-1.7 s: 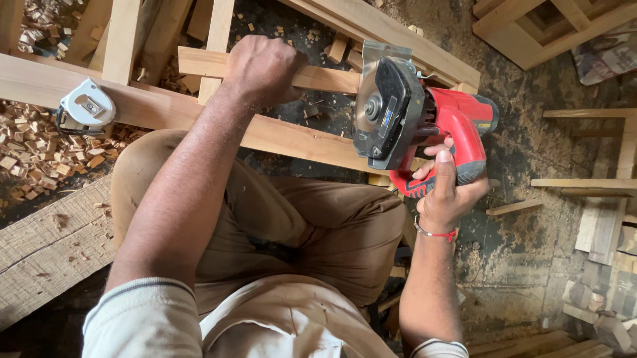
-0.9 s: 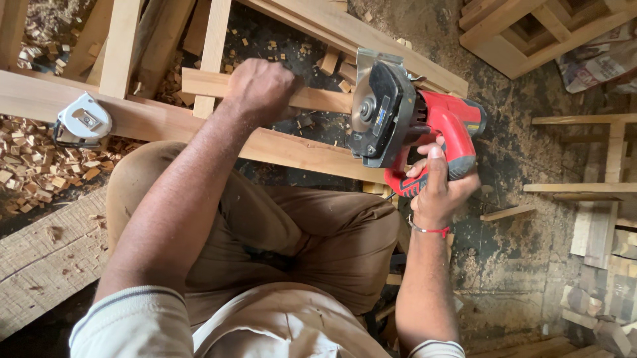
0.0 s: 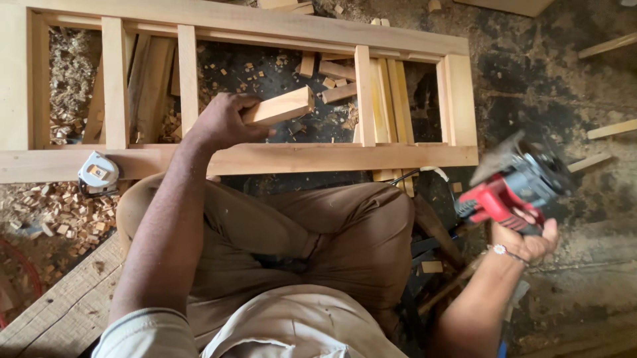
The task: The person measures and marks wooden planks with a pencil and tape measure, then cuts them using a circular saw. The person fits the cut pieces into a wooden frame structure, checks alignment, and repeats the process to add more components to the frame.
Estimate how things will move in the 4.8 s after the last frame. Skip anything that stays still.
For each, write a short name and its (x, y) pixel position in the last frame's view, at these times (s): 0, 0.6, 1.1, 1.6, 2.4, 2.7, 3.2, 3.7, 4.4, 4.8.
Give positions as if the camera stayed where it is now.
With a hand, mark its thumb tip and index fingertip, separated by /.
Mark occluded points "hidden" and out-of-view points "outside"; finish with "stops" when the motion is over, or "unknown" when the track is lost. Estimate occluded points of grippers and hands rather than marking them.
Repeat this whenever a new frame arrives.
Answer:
red circular saw: (513, 189) (479, 210) (485, 219) (486, 220) (478, 223) stops
short wooden slat: (267, 109) (290, 126) (299, 133) (269, 149) (233, 142) (220, 148) (221, 144) (223, 141) (237, 139) (406, 102)
left hand: (271, 135)/(263, 112) (295, 130)/(318, 131) (290, 113)/(321, 113) (282, 123)/(257, 92) (178, 103)/(196, 117) (169, 102)/(187, 111) (180, 91)/(190, 97) (182, 92)/(186, 92) (183, 96)/(176, 103) (212, 101)/(204, 107)
right hand: (557, 218)/(544, 215) (512, 240)/(504, 237) (510, 236)/(509, 236) (510, 245)/(507, 233) (277, 182)/(275, 162) (353, 127)/(380, 120) (401, 115)/(397, 115) (413, 108)/(406, 120) (287, 187)/(290, 155) (397, 128)/(414, 120)

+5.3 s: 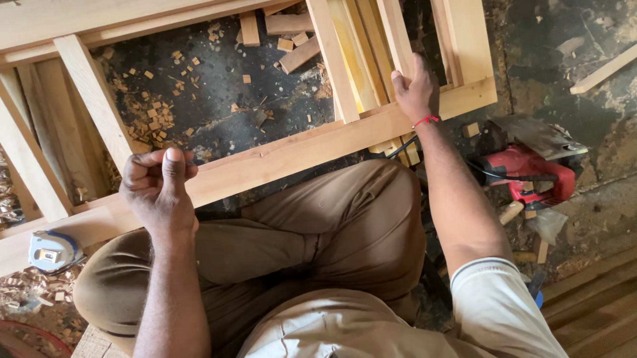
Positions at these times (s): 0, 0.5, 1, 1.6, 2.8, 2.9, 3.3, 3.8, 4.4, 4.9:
short wooden slat: (396, 40) (392, 42) (391, 46) (392, 46) (382, 52) (383, 50) (381, 37) (389, 33) (386, 66) (382, 122)
left hand: (172, 152)/(167, 158) (172, 151)/(166, 158) (177, 146)/(170, 155) (185, 147)/(177, 155) (179, 153)/(173, 163) (178, 154)/(171, 165) (185, 150)/(179, 157) (189, 150)/(182, 159) (165, 175)/(162, 181) (96, 124)/(90, 133)
right hand: (395, 73)/(415, 53) (390, 69)/(405, 52) (389, 65)/(393, 56) (384, 60)/(400, 37) (389, 32)/(399, 35) (393, 39)/(402, 42) (387, 68)/(399, 69) (390, 59)/(404, 61) (420, 226)/(419, 226) (426, 237)/(429, 231)

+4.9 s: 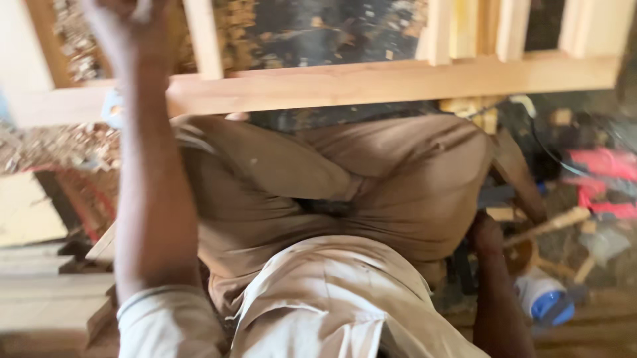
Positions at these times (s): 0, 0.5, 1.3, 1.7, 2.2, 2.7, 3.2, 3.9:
pink pencil: hidden (555, 164) (539, 46) (539, 46) (538, 47) (547, 49) (543, 62) (472, 49)
left hand: outside/(163, 8) (188, 32)/(183, 22) (203, 46)/(191, 36) (209, 45)/(196, 34) (207, 44)/(194, 34) (210, 43)/(198, 33) (210, 43)/(197, 32) (212, 38)/(201, 27)
right hand: (464, 220)/(469, 215) (577, 151)/(578, 134) (515, 39)/(516, 33) (515, 39)/(515, 36) (516, 39)/(517, 36) (522, 44)/(524, 40) (520, 53)/(522, 49) (446, 46)/(448, 47)

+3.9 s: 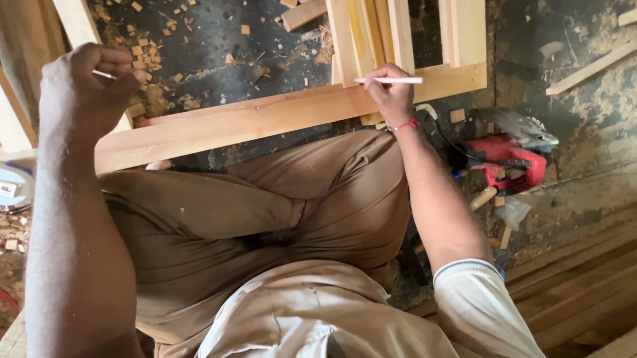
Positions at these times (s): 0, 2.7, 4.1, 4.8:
white tape measure: (13, 189) (13, 189) outside outside
pink pencil: (388, 81) (159, 119) (52, 121) (53, 129)
left hand: (139, 74)/(125, 63) outside outside outside
right hand: (367, 79)/(369, 79) (144, 124)/(142, 122) (37, 128)/(34, 126) (38, 135)/(35, 136)

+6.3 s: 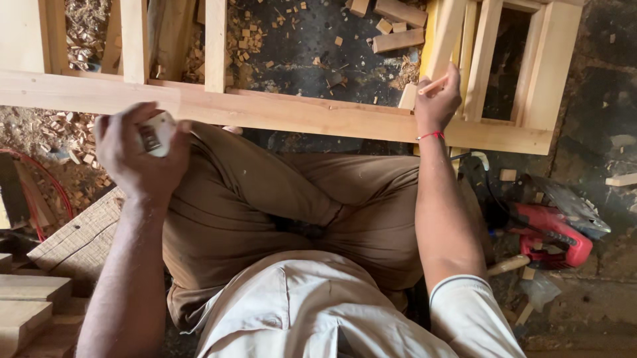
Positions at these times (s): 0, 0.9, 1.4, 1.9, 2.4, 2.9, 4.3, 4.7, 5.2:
short wooden slat: (445, 45) (327, 108) stops
white tape measure: (155, 134) (246, 205) (318, 229) (291, 116) (291, 107) (297, 103) stops
pink pencil: (434, 86) (360, 191) (383, 222) (406, 167) (428, 112) (404, 109) (370, 121) stops
left hand: (172, 126)/(144, 119) (280, 210)/(247, 186) (334, 242)/(328, 203) (291, 106)/(293, 112) (297, 105)/(313, 101) (293, 108)/(317, 97) stops
right hand: (425, 80)/(449, 65) (350, 186)/(342, 175) (359, 235)/(364, 223) (620, 162)/(618, 160) (440, 98)/(410, 98) (391, 98)/(385, 97) (347, 112)/(348, 109) stops

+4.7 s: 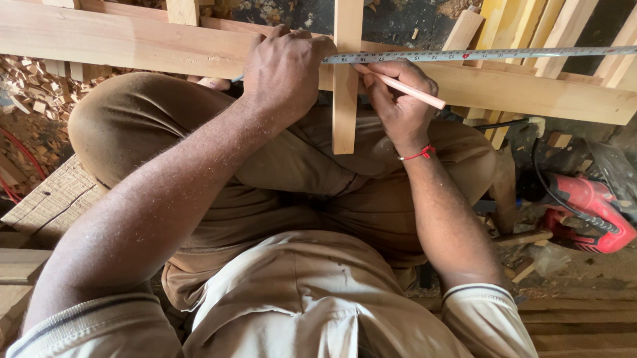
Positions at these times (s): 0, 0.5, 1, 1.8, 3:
short wooden slat: (346, 66) (346, 66) (346, 66) (346, 66) (372, 133)
white tape measure: (303, 64) (302, 63) (301, 62) (298, 66) (323, 208)
pink pencil: (400, 86) (399, 86) (424, 81) (455, 81) (396, 216)
left hand: (300, 65)/(328, 45) (301, 64)/(329, 43) (298, 64)/(328, 44) (298, 61)/(325, 46) (296, 81)/(316, 46)
right hand: (372, 71)/(372, 66) (370, 72)/(371, 71) (393, 67)/(392, 63) (434, 63)/(432, 57) (354, 215)/(391, 192)

